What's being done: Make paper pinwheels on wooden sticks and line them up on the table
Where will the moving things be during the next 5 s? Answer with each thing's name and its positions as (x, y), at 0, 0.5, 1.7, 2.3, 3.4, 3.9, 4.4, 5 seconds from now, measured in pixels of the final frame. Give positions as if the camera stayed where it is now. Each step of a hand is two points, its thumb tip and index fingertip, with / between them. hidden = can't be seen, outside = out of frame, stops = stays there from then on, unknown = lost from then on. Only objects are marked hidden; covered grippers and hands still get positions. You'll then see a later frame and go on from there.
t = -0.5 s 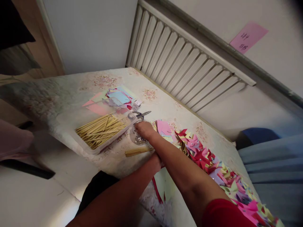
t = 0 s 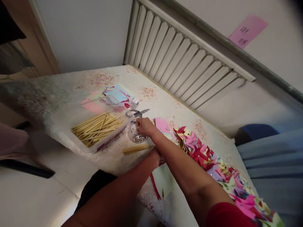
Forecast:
light green paper pinwheel: hidden (171, 147) (175, 151) (177, 150) (175, 148) stops
right hand: (140, 127)/(137, 127) (181, 162)/(179, 162) (188, 195)/(184, 197) (188, 197)/(183, 198) (179, 155)/(176, 155) stops

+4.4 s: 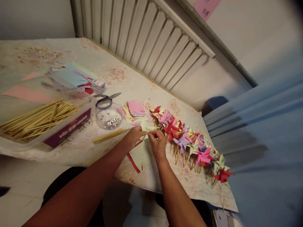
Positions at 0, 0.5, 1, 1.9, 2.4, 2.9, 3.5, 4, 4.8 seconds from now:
light green paper pinwheel: (147, 127) (147, 127) (146, 128) (143, 126) stops
left hand: (151, 133)/(150, 131) (150, 133)/(150, 132) (146, 132)/(144, 133) (142, 129)/(139, 131) stops
right hand: (151, 133)/(149, 135) (151, 134)/(149, 136) (149, 133)/(148, 134) (147, 130)/(146, 132) (146, 129)/(145, 131) stops

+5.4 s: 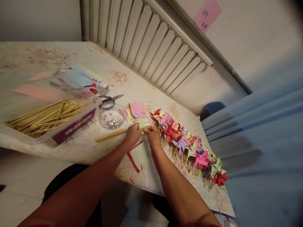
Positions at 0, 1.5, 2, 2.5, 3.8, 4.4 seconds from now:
left hand: (141, 129)/(140, 130) (141, 128)/(142, 128) (144, 128)/(144, 127) (145, 128)/(145, 126) (145, 130)/(145, 127) (148, 131)/(149, 128)
right hand: (145, 129)/(144, 131) (145, 129)/(145, 131) (145, 128)/(150, 122) (145, 128)/(149, 131) unknown

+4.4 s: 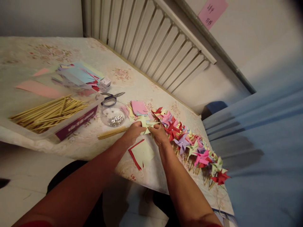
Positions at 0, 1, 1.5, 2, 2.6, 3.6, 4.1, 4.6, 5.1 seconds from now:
light green paper pinwheel: (147, 124) (145, 124) (146, 125) (149, 128) (150, 131) (148, 128) (147, 127) (148, 129) (150, 131)
left hand: (150, 129)/(151, 126) (148, 127)/(147, 123) (148, 128)/(147, 124) (151, 130)/(151, 126) (152, 131)/(151, 128) (149, 129)/(145, 124) (147, 131)/(144, 121) (151, 132)/(149, 129) (151, 133)/(151, 128)
right hand: (148, 127)/(151, 130) (151, 132)/(148, 133) (152, 132)/(147, 133) (157, 127)/(156, 121) (156, 128)/(153, 128) (153, 131)/(151, 128) (148, 131)/(150, 133) (150, 132)/(151, 133) (154, 130)/(154, 129)

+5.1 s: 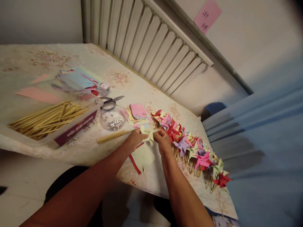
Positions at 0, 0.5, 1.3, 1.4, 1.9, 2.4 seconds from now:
light green paper pinwheel: (149, 134) (151, 136) (152, 141) stops
left hand: (150, 137)/(151, 132) (151, 138)/(152, 135) (151, 144)/(151, 143) stops
right hand: (153, 133)/(153, 132) (160, 134)/(158, 130) (151, 134)/(151, 135) stops

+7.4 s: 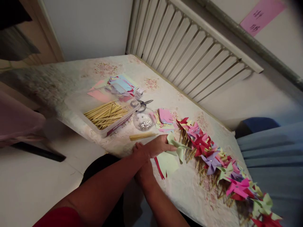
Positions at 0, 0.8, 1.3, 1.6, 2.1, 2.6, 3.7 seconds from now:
light green paper pinwheel: (178, 147) (183, 159) (186, 169) (186, 167) (185, 164) (185, 163) (190, 171)
right hand: (132, 157)/(132, 145) (137, 147)/(138, 140) (125, 156)/(120, 147) (113, 152)/(114, 139) (111, 151)/(115, 136) (111, 150)/(117, 134) (122, 152)/(124, 141)

